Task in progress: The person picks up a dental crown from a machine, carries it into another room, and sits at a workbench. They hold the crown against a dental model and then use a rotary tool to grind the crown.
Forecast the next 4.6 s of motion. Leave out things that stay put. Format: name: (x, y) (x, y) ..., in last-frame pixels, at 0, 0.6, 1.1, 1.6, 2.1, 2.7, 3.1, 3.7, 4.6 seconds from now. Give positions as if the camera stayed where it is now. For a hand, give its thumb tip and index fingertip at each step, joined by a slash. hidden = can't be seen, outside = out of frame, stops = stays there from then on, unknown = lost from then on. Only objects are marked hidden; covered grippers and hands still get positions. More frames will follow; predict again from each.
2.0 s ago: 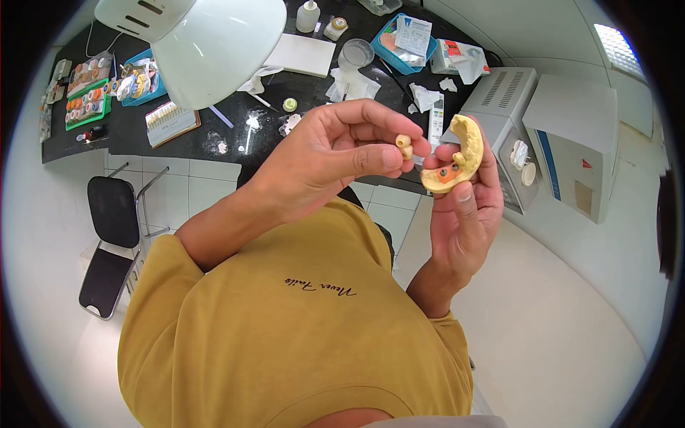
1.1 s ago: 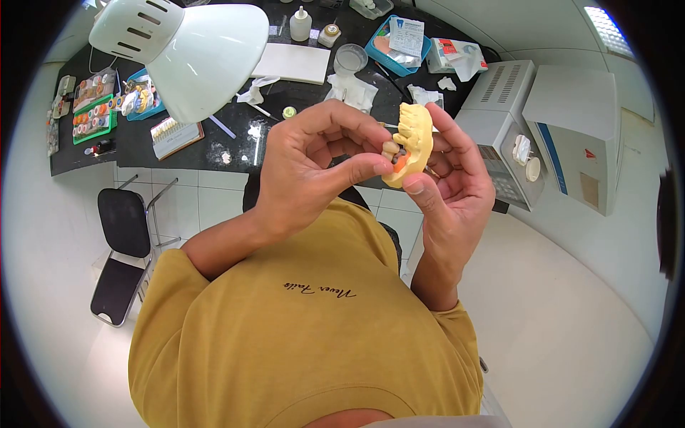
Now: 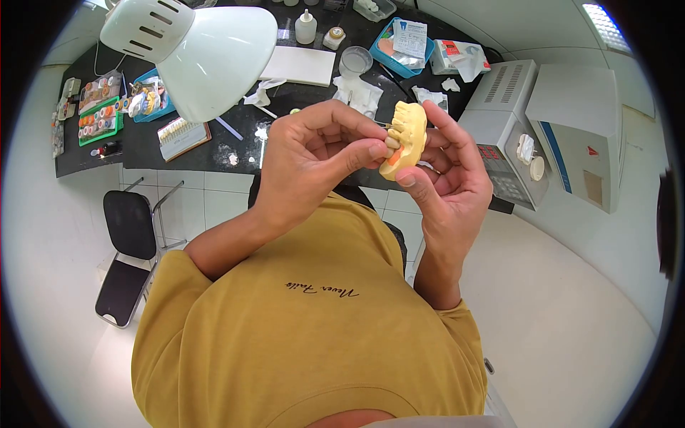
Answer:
yellow plaster dental model: (408, 140) (410, 135) (401, 148) (410, 159) (410, 168) (385, 157) (383, 159) (369, 148) (367, 138)
two-tooth dental crown: (392, 142) (389, 151) (386, 158) (391, 167) (392, 172) (371, 149) (371, 147) (361, 146) (359, 134)
left hand: (380, 144)/(378, 131) (390, 141)/(392, 124) (381, 159)/(384, 114) (382, 173)/(390, 124) (381, 174)/(393, 136) (370, 151)/(376, 115) (364, 145)/(357, 130) (351, 144)/(344, 135) (350, 136)/(343, 126)
right hand: (395, 165)/(430, 103) (399, 153)/(425, 111) (391, 174)/(423, 130) (402, 183)/(432, 140) (399, 188)/(427, 153) (396, 186)/(396, 122) (378, 193)/(399, 119) (360, 182)/(381, 111) (355, 175)/(381, 104)

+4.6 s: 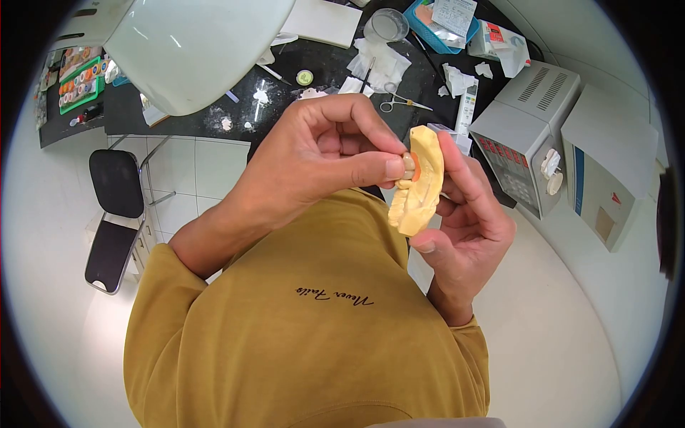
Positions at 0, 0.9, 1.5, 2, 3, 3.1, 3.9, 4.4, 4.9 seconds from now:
yellow plaster dental model: (422, 182) (400, 197) (393, 213) (434, 234) (398, 203) (402, 204) (199, 350) (112, 366) (94, 363)
two-tooth dental crown: (409, 167) (385, 179) (378, 193) (414, 225) (378, 189) (365, 175) (102, 310) (83, 332) (71, 329)
left hand: (396, 167)/(387, 148) (379, 183)/(364, 152) (372, 198)/(359, 167) (395, 230)/(387, 204) (374, 197)/(368, 164) (359, 187)/(356, 153) (92, 324)/(83, 269) (77, 345)/(68, 316) (70, 339)/(58, 317)
right hand: (397, 233)/(449, 132) (356, 264)/(430, 148) (352, 277)/(425, 160) (453, 314)/(453, 153) (377, 250)/(431, 143) (380, 247)/(433, 138) (154, 300)/(115, 290) (98, 319)/(67, 322) (87, 316)/(55, 321)

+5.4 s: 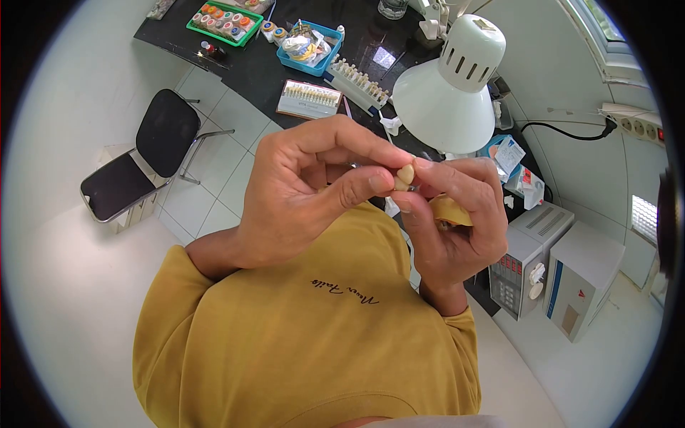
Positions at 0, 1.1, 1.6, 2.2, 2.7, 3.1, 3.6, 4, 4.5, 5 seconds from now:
yellow plaster dental model: (451, 212) (458, 219) (451, 224) (451, 227) (453, 219) (457, 218) (458, 223) (458, 224) (458, 219) (458, 210)
two-tooth dental crown: (405, 178) (420, 193) (416, 205) (414, 204) (418, 206) (414, 205) (410, 207) (411, 210) (412, 204) (413, 196)
left hand: (386, 176)/(398, 156) (405, 197)/(415, 176) (403, 205)/(409, 191) (397, 207)/(408, 189) (399, 212)/(411, 197) (397, 207)/(407, 192) (405, 206)/(410, 195) (406, 207)/(412, 198) (408, 200)/(413, 191) (407, 195)/(413, 182)
right hand: (388, 186)/(423, 157) (400, 196)/(435, 174) (390, 213)/(426, 193) (397, 208)/(428, 191) (406, 211)/(423, 197) (422, 201)/(422, 193) (421, 203)/(422, 198) (419, 204)/(422, 201) (419, 202)/(423, 197) (420, 193)/(423, 186)

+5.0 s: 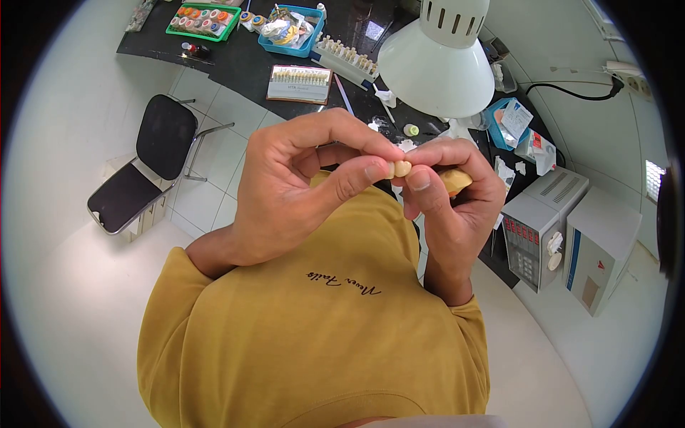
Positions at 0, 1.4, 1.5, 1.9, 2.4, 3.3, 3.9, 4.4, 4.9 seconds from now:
yellow plaster dental model: (455, 181) (443, 180) (444, 181) (441, 181) (442, 180) (438, 188) (434, 187) (423, 185) (410, 184)
two-tooth dental crown: (397, 169) (392, 169) (392, 169) (392, 171) (392, 169) (384, 177) (378, 172) (373, 168) (351, 165)
left hand: (385, 168)/(393, 152) (377, 182)/(381, 159) (379, 180)/(382, 158) (369, 185)/(378, 163) (365, 181)/(379, 164) (361, 177)/(371, 163) (370, 183)/(378, 158) (352, 165)/(349, 154) (342, 169)/(314, 142)
right hand: (407, 165)/(410, 156) (402, 169)/(400, 151) (401, 171)/(401, 153) (399, 171)/(400, 152) (398, 170)/(400, 153) (386, 179)/(398, 165) (381, 175)/(395, 163) (363, 177)/(383, 161) (353, 175)/(369, 152)

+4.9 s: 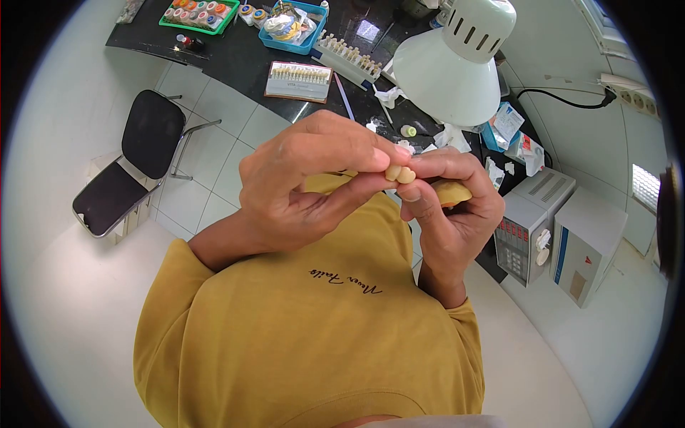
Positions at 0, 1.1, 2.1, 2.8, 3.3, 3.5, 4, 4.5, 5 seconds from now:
yellow plaster dental model: (451, 194) (452, 191) (471, 205) (462, 199) (458, 198) (457, 198) (457, 197) (460, 198) (471, 205)
two-tooth dental crown: (400, 174) (404, 173) (433, 177) (446, 180) (446, 185) (446, 184) (446, 183) (450, 185) (459, 194)
left hand: (391, 178)/(378, 152) (395, 180)/(400, 154) (433, 171)/(432, 159) (446, 173)/(443, 163) (444, 183)/(441, 170) (446, 182)/(441, 167) (443, 181)/(439, 167) (447, 185)/(444, 171) (463, 190)/(464, 171)
right hand: (397, 183)/(412, 162) (404, 176)/(412, 165) (476, 204)/(478, 167) (458, 224)/(478, 166) (448, 226)/(473, 167) (443, 228)/(472, 167) (439, 226)/(475, 168) (444, 229)/(476, 169) (460, 233)/(486, 180)

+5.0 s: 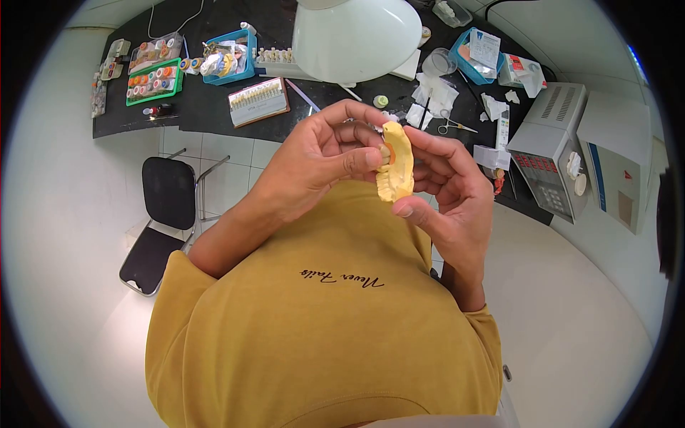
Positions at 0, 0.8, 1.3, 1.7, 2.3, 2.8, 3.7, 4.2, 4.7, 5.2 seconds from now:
yellow plaster dental model: (397, 164) (491, 158) (504, 151) (512, 154) (518, 165) (520, 169) (484, 132) (490, 119) (492, 56) (474, 59)
two-tooth dental crown: (384, 156) (482, 152) (501, 136) (513, 136) (520, 147) (520, 153) (479, 126) (483, 118) hidden hidden
left hand: (379, 151)/(388, 125) (487, 148)/(485, 118) (507, 120)/(510, 122) (513, 124)/(529, 130) (519, 135)/(534, 136) (526, 141)/(528, 138) (486, 128)/(483, 118) (486, 127)/(488, 105) (425, 149)/(426, 135) (386, 151)/(384, 138)
right hand: (391, 205)/(412, 123) (490, 200)/(508, 149) (499, 173)/(521, 156) (494, 176)/(526, 156) (501, 188)/(532, 169) (501, 192)/(538, 172) (496, 139)/(495, 124) (508, 116)/(500, 102) (491, 53)/(490, 50) (502, 59)/(506, 59)

